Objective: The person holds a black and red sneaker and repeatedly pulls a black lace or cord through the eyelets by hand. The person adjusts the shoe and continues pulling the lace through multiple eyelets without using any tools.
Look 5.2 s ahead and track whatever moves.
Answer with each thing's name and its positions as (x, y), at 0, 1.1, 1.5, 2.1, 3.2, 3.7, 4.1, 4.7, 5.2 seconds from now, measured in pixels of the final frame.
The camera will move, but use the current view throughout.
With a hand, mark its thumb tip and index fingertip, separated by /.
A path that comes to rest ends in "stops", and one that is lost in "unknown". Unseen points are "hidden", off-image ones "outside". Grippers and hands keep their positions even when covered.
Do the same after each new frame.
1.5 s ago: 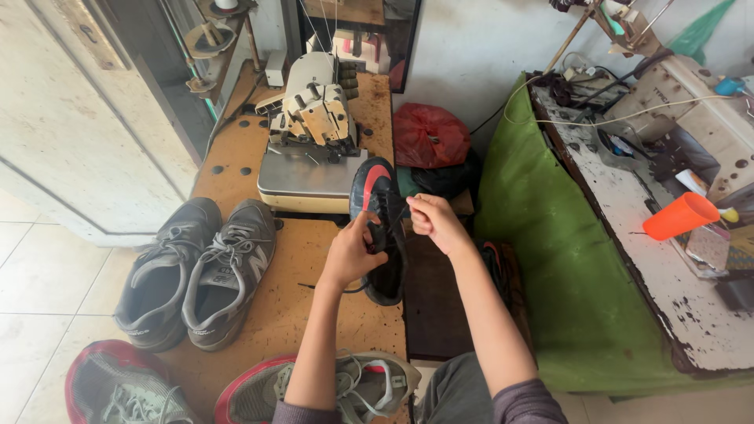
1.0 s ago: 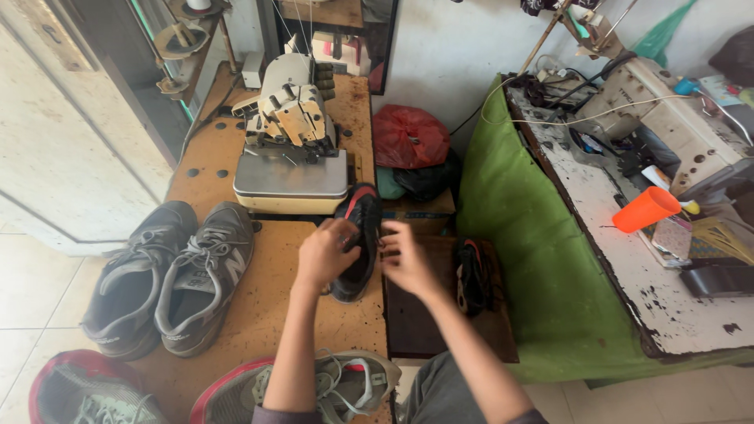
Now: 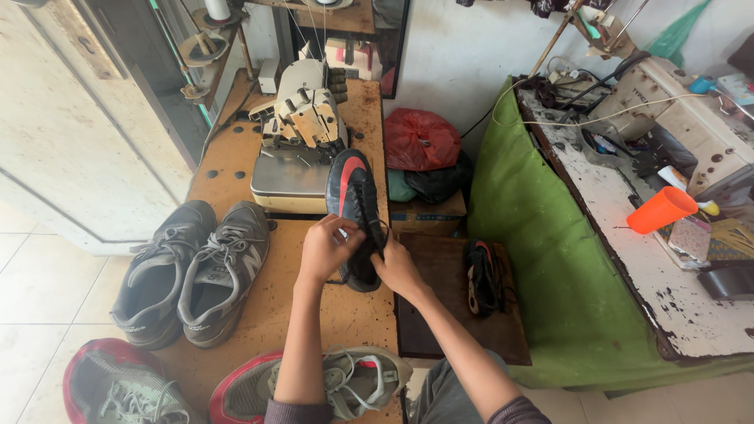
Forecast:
black shoelace: (372, 224) (370, 226) (372, 230) (372, 221) (367, 212) (387, 205) (368, 222) (367, 220) (347, 212)
left hand: (360, 237)/(353, 229) (361, 244)/(351, 217) (362, 243)/(351, 215) (359, 241)/(347, 219) (354, 243)/(345, 214) (350, 241)/(343, 211) (350, 241)/(342, 211) (349, 242)/(337, 211) (344, 249)/(316, 210)
right hand: (373, 254)/(376, 227) (384, 226)/(386, 231) (377, 242)/(384, 226) (382, 237)/(374, 227) (375, 230)/(376, 221) (410, 205)/(416, 195) (377, 222)/(379, 225) (377, 220)/(381, 214) (350, 211)/(360, 210)

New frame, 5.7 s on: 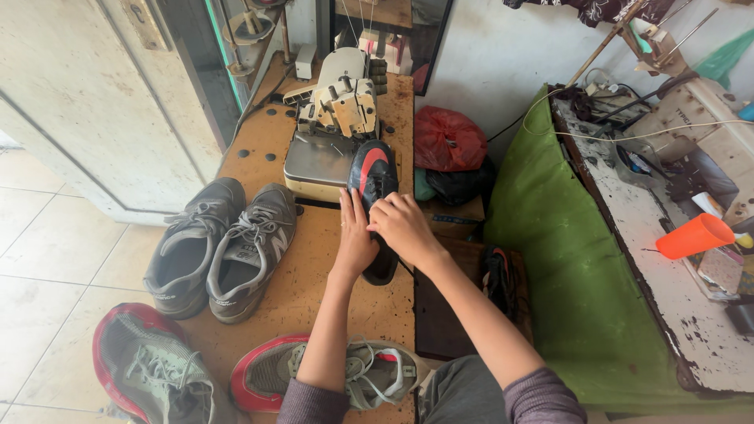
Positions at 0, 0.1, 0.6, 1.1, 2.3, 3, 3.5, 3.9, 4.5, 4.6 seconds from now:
black shoelace: (376, 203) (375, 202) (402, 201) (379, 194) (385, 205) (398, 214) (395, 233) (396, 217) (403, 219) (404, 219)
right hand: (367, 229)/(374, 218) (369, 229)/(377, 220) (410, 186)/(416, 183) (378, 215)/(378, 208) (387, 199)/(394, 198) (403, 209)/(403, 214) (388, 254)/(396, 246) (400, 218)/(404, 216) (423, 208)/(412, 200) (411, 224)/(408, 211)

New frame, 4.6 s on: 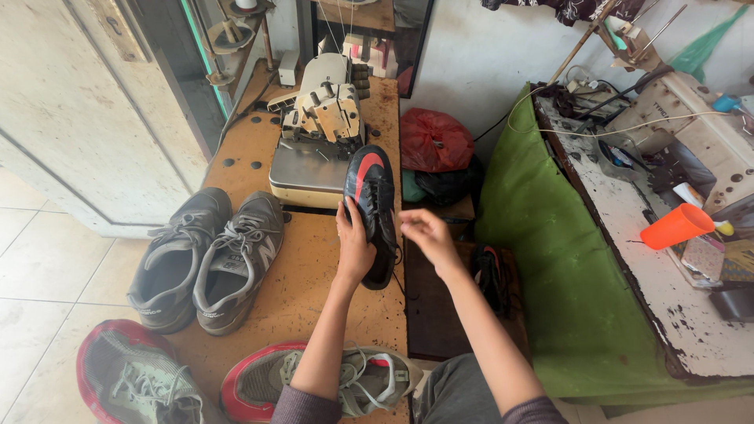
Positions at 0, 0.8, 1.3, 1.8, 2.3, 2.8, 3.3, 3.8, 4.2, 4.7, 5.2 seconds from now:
black shoelace: (392, 221) (389, 214) (391, 214) (402, 201) (384, 216) (402, 212) (367, 191) (375, 202) (367, 202) stops
right hand: (399, 226)/(396, 213) (394, 202)/(398, 201) (397, 214)/(403, 216) (431, 179)/(432, 177) (387, 213)/(391, 214) (408, 200)/(418, 195) (370, 218)/(360, 206) (376, 205)/(375, 211) (356, 221)/(364, 209) (355, 216)/(370, 212) (354, 222)/(368, 218)

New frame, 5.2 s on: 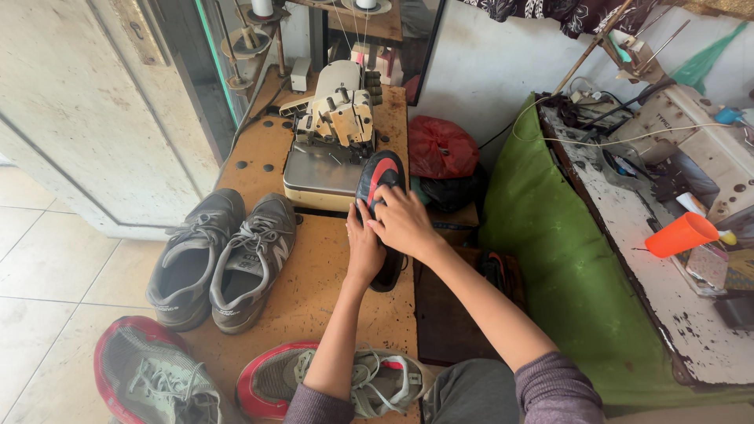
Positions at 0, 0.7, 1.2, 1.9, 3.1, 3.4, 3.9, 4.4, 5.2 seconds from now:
black and red sneaker: (383, 219) (383, 220) (383, 222) (384, 220) (386, 223) (386, 223) (386, 222) (386, 222) (397, 230)
black shoelace: (381, 201) (389, 198) (383, 201) (389, 204) (389, 205) (400, 206) (388, 208) (389, 204) (405, 206)
right hand: (370, 224)/(384, 221) (383, 221)/(388, 215) (377, 224)/(384, 222) (389, 221)/(385, 217) (391, 193)/(393, 192) (403, 187)/(403, 186) (381, 226)/(388, 220) (378, 211)/(391, 209) (405, 187)/(408, 189)

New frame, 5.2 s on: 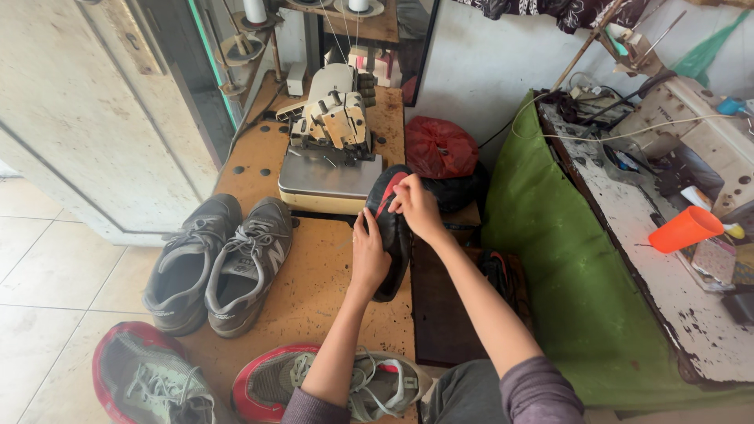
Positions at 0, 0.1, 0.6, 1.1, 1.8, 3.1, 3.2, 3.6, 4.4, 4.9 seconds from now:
black and red sneaker: (390, 232) (391, 231) (379, 213) (379, 210) (372, 213) stops
black shoelace: (397, 207) (401, 211) (392, 220) (387, 242) (382, 214) (384, 208) (385, 202) (383, 211) (392, 204) (391, 209)
left hand: (376, 251)/(364, 210) (376, 250)/(366, 208) (368, 243)/(351, 197) (367, 242)/(347, 195) (364, 245)/(338, 197) (363, 242)/(332, 202) stops
right hand: (397, 189)/(400, 191) (405, 190)/(407, 194) (388, 230)/(394, 215) (383, 262)/(386, 261) (382, 205)/(388, 213) (387, 201)/(392, 200) (393, 196)/(397, 195) (388, 217)/(388, 211) (388, 221)/(389, 216) (395, 212)/(398, 206)

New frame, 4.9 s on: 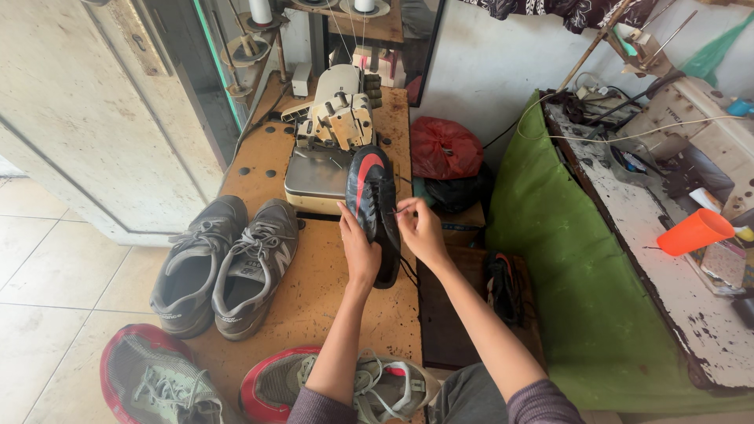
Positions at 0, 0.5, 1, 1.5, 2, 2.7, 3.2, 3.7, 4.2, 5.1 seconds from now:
black shoelace: (396, 211) (403, 198) (385, 212) (390, 213) (399, 204) (389, 211) (379, 203) (376, 197) (373, 202) (371, 204)
right hand: (401, 214)/(403, 208) (420, 187)/(419, 186) (387, 213)/(392, 212) (391, 212)/(400, 208) (410, 199)/(412, 201) (396, 202)/(403, 204) (380, 210)/(383, 200) (374, 214)/(375, 212) (367, 215)/(372, 200) (363, 216)/(372, 206)

